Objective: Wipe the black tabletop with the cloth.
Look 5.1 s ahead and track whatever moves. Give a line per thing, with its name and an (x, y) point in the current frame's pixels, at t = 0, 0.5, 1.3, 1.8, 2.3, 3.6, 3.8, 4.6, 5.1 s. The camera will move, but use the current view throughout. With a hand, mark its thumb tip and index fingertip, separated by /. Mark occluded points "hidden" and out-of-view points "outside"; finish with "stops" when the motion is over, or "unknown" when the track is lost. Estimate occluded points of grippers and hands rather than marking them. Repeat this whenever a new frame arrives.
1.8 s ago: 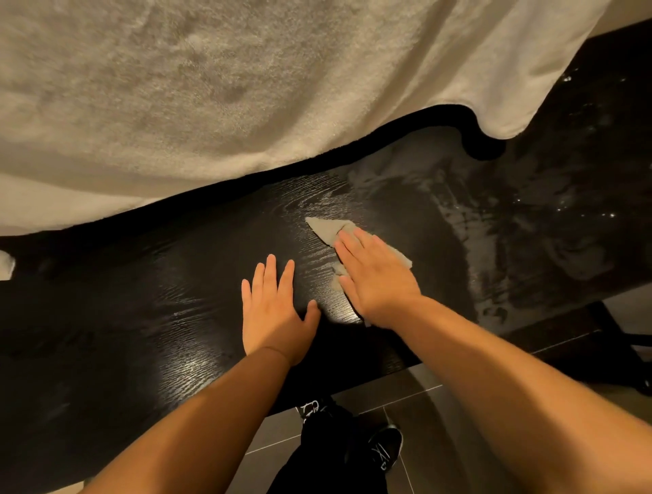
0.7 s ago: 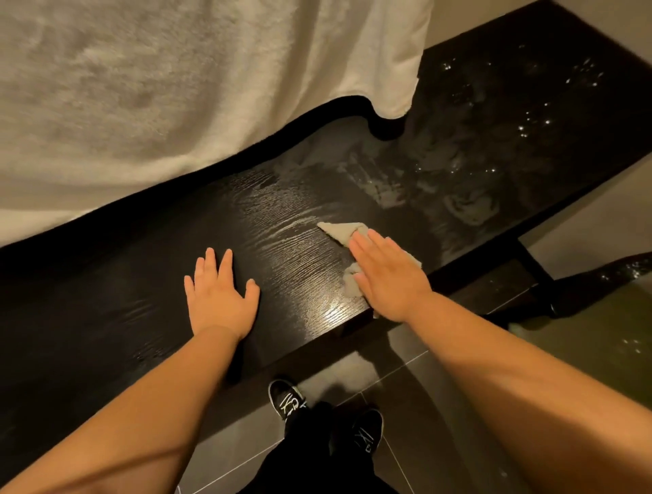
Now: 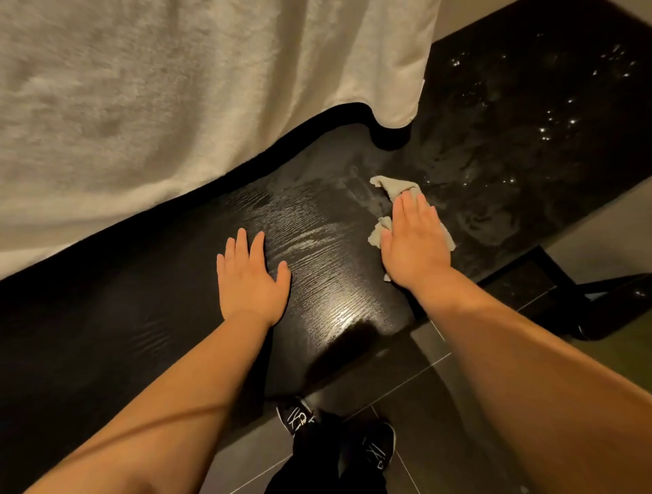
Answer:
small light grey wiping cloth: (410, 220) (394, 198) (359, 197) (354, 186) (329, 195) (274, 206) (284, 186) (324, 177) (342, 175)
left hand: (281, 259)/(256, 232) (282, 260)/(256, 233) (277, 257)/(242, 235) (262, 246)/(227, 230) stops
right hand: (387, 231)/(401, 201) (374, 210)/(385, 182) (349, 212)/(347, 181) (344, 204)/(341, 174) (324, 215)/(309, 180) (271, 226)/(255, 200) (265, 198)/(250, 175) (318, 201)/(304, 167) (333, 197)/(325, 165)

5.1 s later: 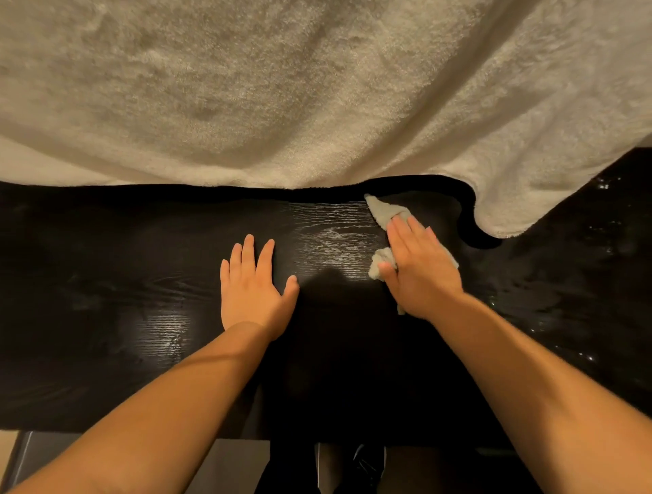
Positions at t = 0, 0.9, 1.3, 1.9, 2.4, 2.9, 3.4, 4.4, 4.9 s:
small light grey wiping cloth: (406, 244) (446, 254) (473, 255) (486, 311) (515, 341) (555, 360) (593, 374) outside outside
left hand: (291, 274)/(266, 239) (290, 274)/(267, 240) (290, 274)/(267, 241) (294, 278)/(275, 248) (383, 316)/(362, 272) (383, 316)/(363, 273) (380, 314)/(362, 274) (473, 310)/(458, 265) (472, 309)/(456, 265)
right hand: (385, 262)/(395, 224) (426, 261)/(448, 233) (450, 258)/(472, 233) (457, 319)/(486, 285) (484, 347)/(516, 312) (520, 359)/(564, 332) (559, 373)/(605, 347) (620, 365)/outside (648, 347)/outside

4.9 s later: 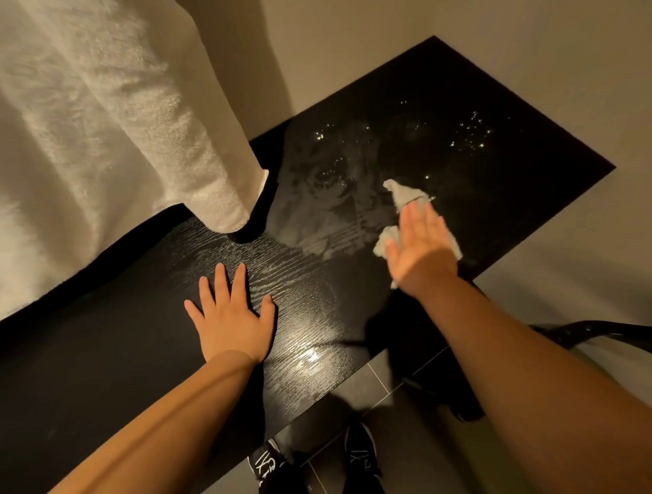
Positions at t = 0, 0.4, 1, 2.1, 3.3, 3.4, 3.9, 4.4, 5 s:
small light grey wiping cloth: (415, 227) (409, 226) (391, 223) (301, 250) (293, 244) (298, 218) (320, 225) (310, 220) (303, 169)
left hand: (265, 295)/(238, 267) (265, 295)/(239, 267) (265, 296)/(239, 267) (265, 294)/(239, 264) (265, 295)/(239, 265) (265, 295)/(238, 265) (264, 295)/(238, 265) (268, 253)/(244, 237) (272, 249)/(246, 233)
right hand: (393, 240)/(411, 206) (389, 240)/(398, 209) (365, 238)/(385, 206) (287, 264)/(286, 232) (283, 261)/(274, 231) (282, 231)/(279, 200) (304, 238)/(304, 209) (297, 235)/(288, 207) (290, 178)/(282, 154)

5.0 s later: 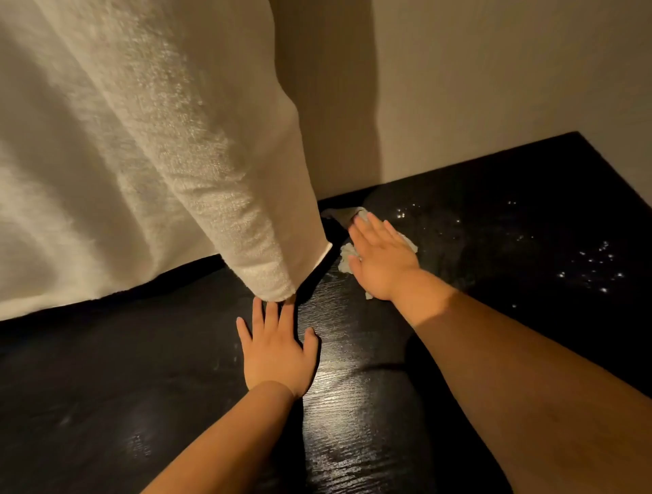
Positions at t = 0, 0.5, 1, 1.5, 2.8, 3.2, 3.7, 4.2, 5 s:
small light grey wiping cloth: (371, 245) (382, 254) (416, 254) (405, 243) (414, 211) (395, 219) (412, 230) (429, 246) (446, 291)
left hand: (309, 325)/(291, 295) (309, 326)/(292, 295) (348, 309)/(339, 279) (358, 292)/(339, 258) stops
right hand: (354, 253)/(355, 223) (366, 265)/(367, 236) (397, 261)/(400, 231) (390, 254)/(389, 224) (398, 219)/(402, 191) (379, 227)/(377, 200) (396, 237)/(397, 205) (412, 254)/(413, 222) (423, 303)/(436, 264)

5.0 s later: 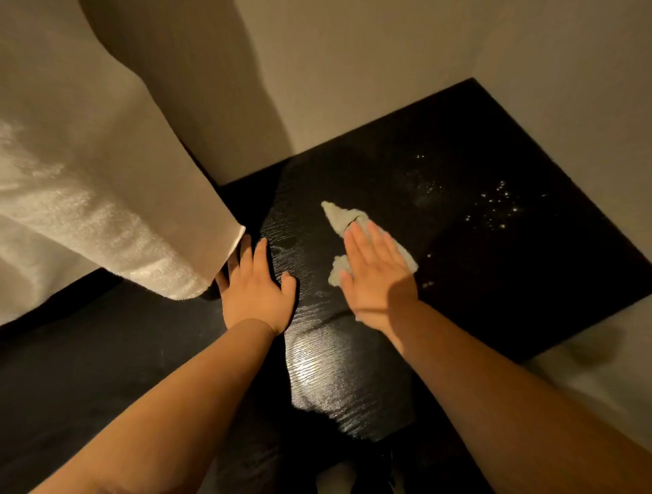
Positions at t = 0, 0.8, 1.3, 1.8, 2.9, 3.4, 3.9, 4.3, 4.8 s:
small light grey wiping cloth: (367, 253) (425, 274) (445, 307) (464, 323) (573, 271) (591, 255) (594, 246) (565, 263) (541, 257)
left hand: (285, 270)/(261, 237) (281, 272)/(268, 246) (305, 303)/(286, 270) (307, 298)/(288, 265) (414, 275)/(388, 237) stops
right hand: (346, 269)/(355, 229) (407, 287)/(412, 249) (421, 323)/(432, 280) (439, 336)/(448, 288) (545, 276)/(569, 239) (561, 258)/(592, 224) (564, 250)/(595, 220) (533, 271)/(555, 234) (511, 266)/(534, 229)

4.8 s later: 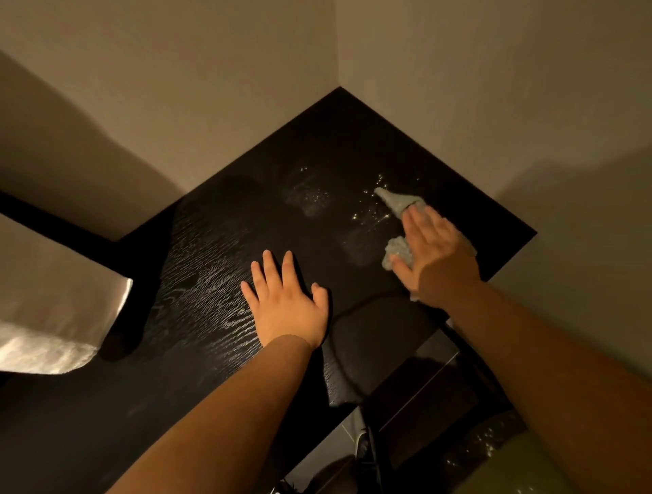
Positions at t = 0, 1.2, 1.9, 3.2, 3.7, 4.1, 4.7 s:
small light grey wiping cloth: (421, 237) (396, 188) (362, 228) (351, 215) (326, 217) (300, 221) (295, 207)
left hand: (313, 283)/(284, 252) (314, 285)/(285, 254) (314, 286)/(285, 254) (294, 268)/(275, 245) (262, 241)/(239, 213) (262, 241)/(237, 211) (262, 241)/(229, 210)
right hand: (394, 253)/(412, 212) (377, 202)/(392, 166) (343, 247)/(350, 210) (327, 233)/(340, 191) (308, 231)/(309, 193) (286, 238)/(286, 206) (278, 219)/(276, 186)

